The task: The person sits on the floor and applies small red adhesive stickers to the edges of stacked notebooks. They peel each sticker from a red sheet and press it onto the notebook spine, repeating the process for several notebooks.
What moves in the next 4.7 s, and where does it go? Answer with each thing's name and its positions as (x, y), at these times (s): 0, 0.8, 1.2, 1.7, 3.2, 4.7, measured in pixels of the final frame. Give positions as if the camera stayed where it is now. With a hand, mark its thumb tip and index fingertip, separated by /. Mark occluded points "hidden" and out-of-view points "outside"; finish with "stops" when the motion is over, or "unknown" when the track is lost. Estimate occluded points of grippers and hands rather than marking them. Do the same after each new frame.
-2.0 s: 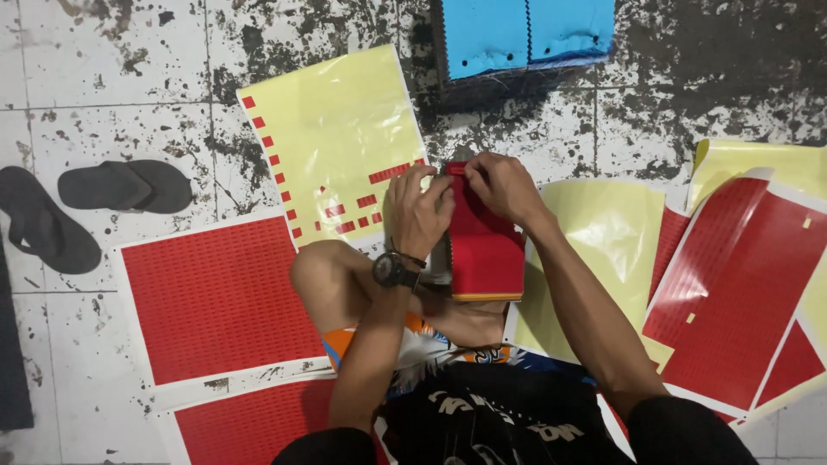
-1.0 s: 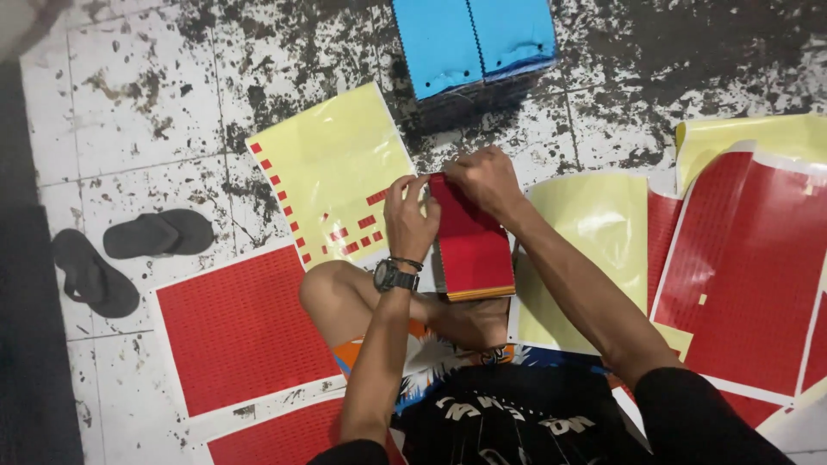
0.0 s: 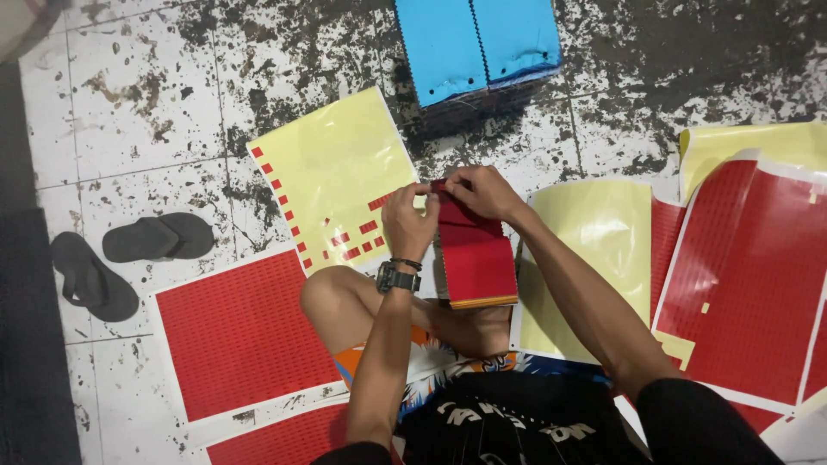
small red sticker: hidden (410, 187) (414, 189) (438, 198) hidden hidden
left hand: (434, 198)/(431, 192) (429, 198)/(432, 185) (408, 197)/(401, 176) (424, 197)/(424, 173) (407, 194)/(397, 169) (436, 209)/(441, 193)
right hand: (448, 187)/(446, 188) (453, 183)/(450, 176) (456, 186)/(465, 192) (449, 201)/(446, 199) (452, 215)/(453, 203) (452, 182)/(453, 173)

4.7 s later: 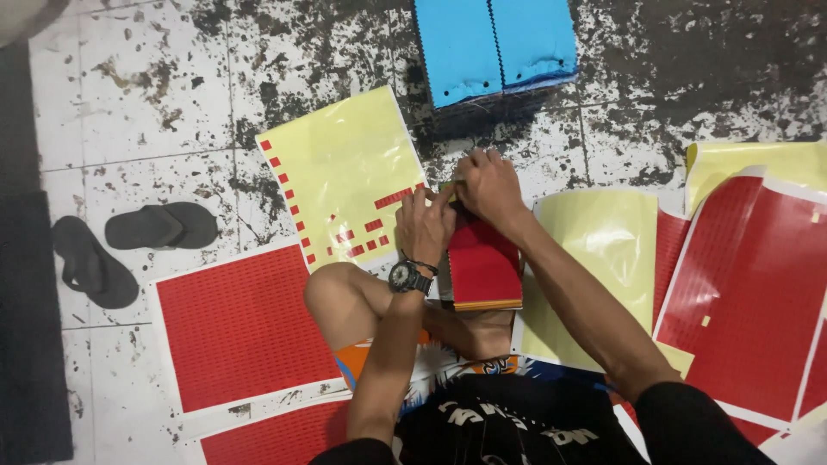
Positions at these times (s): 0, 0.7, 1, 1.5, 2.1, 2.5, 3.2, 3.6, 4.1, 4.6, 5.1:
small red sticker: hidden (440, 221) (449, 213) (451, 189) hidden hidden hidden hidden hidden hidden hidden
small red sticker: hidden hidden hidden hidden hidden hidden (453, 208) (450, 189) hidden hidden hidden
small red sticker: hidden hidden hidden hidden hidden hidden hidden hidden hidden (423, 186) (449, 218)
left hand: (444, 209)/(450, 193) (441, 170)/(437, 160) (439, 175)/(437, 162) (440, 203)/(438, 198) (441, 205)/(447, 191) (420, 185)/(423, 176) (415, 176)/(417, 169) (440, 206)/(438, 201) (441, 208)/(450, 195) (418, 192)/(418, 179) (423, 155)/(450, 148)
right hand: (460, 183)/(462, 174) (456, 223)/(449, 213) (457, 215)/(453, 213) (455, 188)/(456, 194) (467, 186)/(463, 171) (462, 195)/(466, 195) (461, 211)/(458, 211) (455, 194)/(455, 194) (460, 194)/(466, 184) (467, 190)/(471, 196) (453, 224)/(448, 222)

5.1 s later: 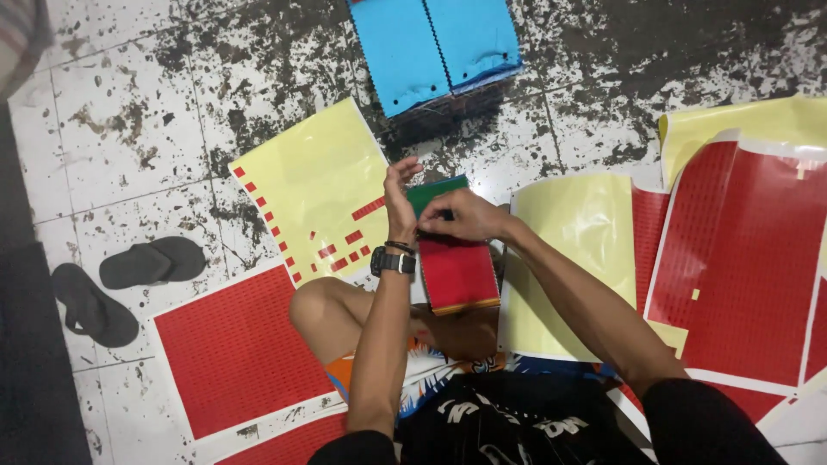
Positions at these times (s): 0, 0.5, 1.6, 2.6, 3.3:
small red sticker: (419, 225) (423, 196) hidden hidden hidden
left hand: (387, 165)/(415, 154) (417, 211)/(405, 199) (407, 208)/(402, 189) (400, 196)/(413, 203) (427, 212)/(427, 206)
right hand: (423, 230)/(419, 229) (429, 197)/(432, 200) (439, 195)/(440, 194) (442, 215)/(430, 187) (461, 264)/(455, 258)

